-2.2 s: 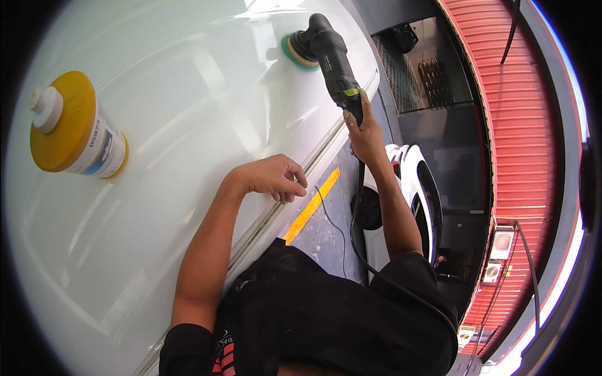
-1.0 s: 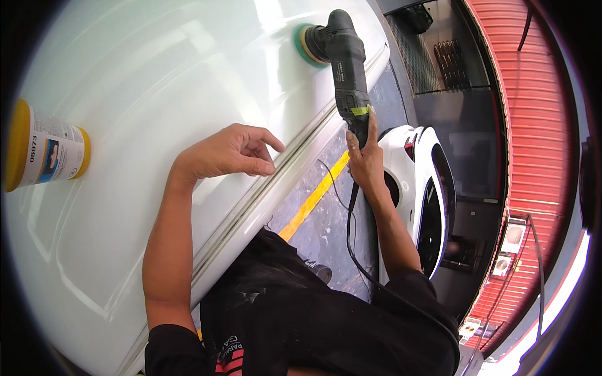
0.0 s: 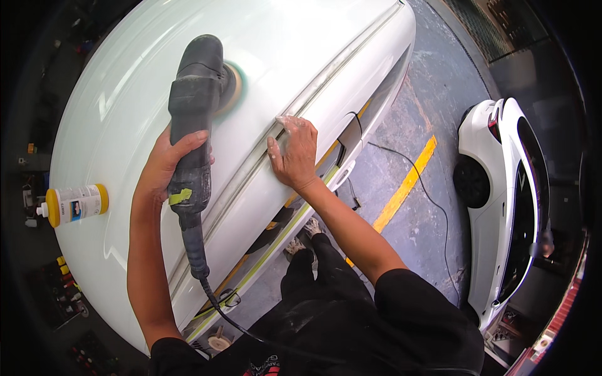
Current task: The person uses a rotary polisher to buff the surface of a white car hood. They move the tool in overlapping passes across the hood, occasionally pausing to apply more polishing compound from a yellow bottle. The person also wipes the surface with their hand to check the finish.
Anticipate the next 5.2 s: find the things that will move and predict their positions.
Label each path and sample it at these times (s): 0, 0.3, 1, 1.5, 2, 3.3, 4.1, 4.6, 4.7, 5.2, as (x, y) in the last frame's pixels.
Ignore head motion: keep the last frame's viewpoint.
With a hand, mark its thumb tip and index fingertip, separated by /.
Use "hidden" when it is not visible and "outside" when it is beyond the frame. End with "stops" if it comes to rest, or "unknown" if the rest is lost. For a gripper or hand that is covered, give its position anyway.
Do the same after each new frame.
black rotary polisher with green pad: (193, 127) (245, 52) (220, 100) (177, 192) (261, 142) (398, 10) (315, 106) (406, 52) (417, 44) (434, 33)
left hand: (207, 129)/(203, 126) (263, 51)/(252, 60) (233, 103)/(227, 106) (185, 197)/(190, 193) (283, 142)/(264, 137) unknown
right hand: (271, 140)/(280, 117) (274, 146)/(280, 126) (279, 145)/(281, 128) (275, 143)/(279, 124) (302, 230)/(320, 181) (415, 34)/(419, 40) (367, 175)/(382, 137) (427, 97)/(435, 89) (433, 80)/(439, 78) (440, 48)/(437, 57)

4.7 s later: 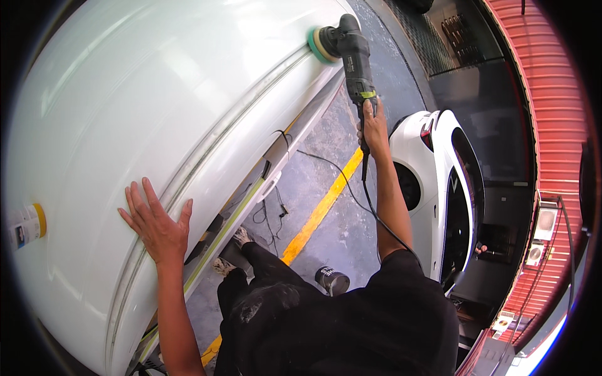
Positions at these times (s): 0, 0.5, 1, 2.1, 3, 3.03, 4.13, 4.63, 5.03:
black rotary polisher with green pad: (356, 64) (376, 52) (349, 102) (343, 103) (211, 257) (200, 266) (158, 353) outside outside
left hand: (183, 199)/(144, 178) (178, 207)/(149, 181) (169, 205)/(144, 179) (177, 198)/(150, 174) (222, 290)/(195, 262) (216, 296)/(189, 270) (160, 361)/(150, 347) outside/(126, 367) outside/(121, 369)
right hand: (366, 101)/(373, 98) (379, 67)/(375, 75) (343, 135)/(337, 136) (345, 148)/(354, 133) (270, 292)/(275, 259) (267, 297)/(270, 264) (205, 351)/(182, 330) outside/(150, 360) outside/(150, 366)

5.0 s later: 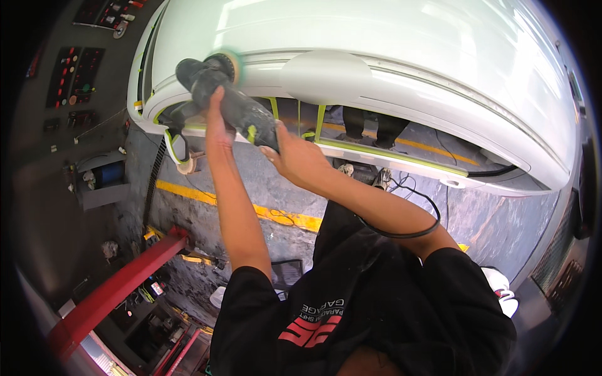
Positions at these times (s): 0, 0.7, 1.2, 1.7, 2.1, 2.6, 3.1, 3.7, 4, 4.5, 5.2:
black rotary polisher with green pad: (229, 103) (213, 113) (288, 122) (413, 142) (478, 158) (520, 183) (520, 171) (518, 208) (516, 276) (478, 298) (445, 296)
yellow polishing compound bottle: outside outside outside outside outside outside outside outside outside outside (547, 68)
left hand: (219, 88)/(226, 85) (200, 103)/(212, 97) (291, 113)/(282, 102) (438, 159)/(426, 138) (492, 184)/(478, 153) (527, 200)/(521, 178) (527, 189)/(521, 174) (515, 227)/(517, 208) (506, 298)/(518, 270) outside (548, 77)/(542, 43)
right hand: (265, 151)/(283, 124) (251, 151)/(264, 123) (328, 176)/(346, 160) (411, 210)/(411, 196) (451, 217)/(445, 205) (496, 220)/(481, 218) (489, 209)/(478, 201) (406, 292)/(405, 284) (481, 286)/(495, 263) (467, 299)/(465, 287) (438, 296)/(435, 289)

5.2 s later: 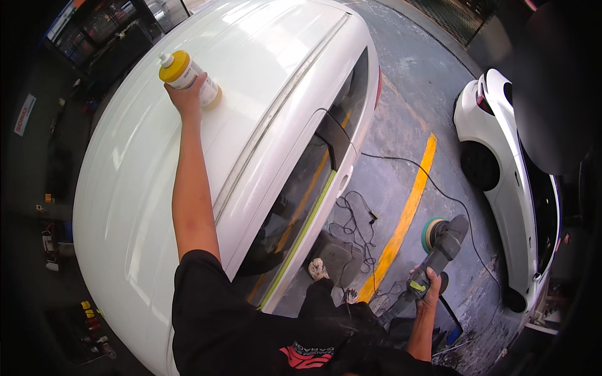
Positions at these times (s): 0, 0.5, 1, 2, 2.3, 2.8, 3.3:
black rotary polisher with green pad: (436, 256) (432, 266) (417, 261) (329, 268) (324, 264) (322, 259) (336, 262)
right hand: (431, 269)/(425, 265) (424, 273)/(418, 272) (419, 256)/(417, 244) (398, 318)/(402, 318) (362, 344)/(368, 347) (369, 341)/(373, 343) (430, 335)/(439, 340)

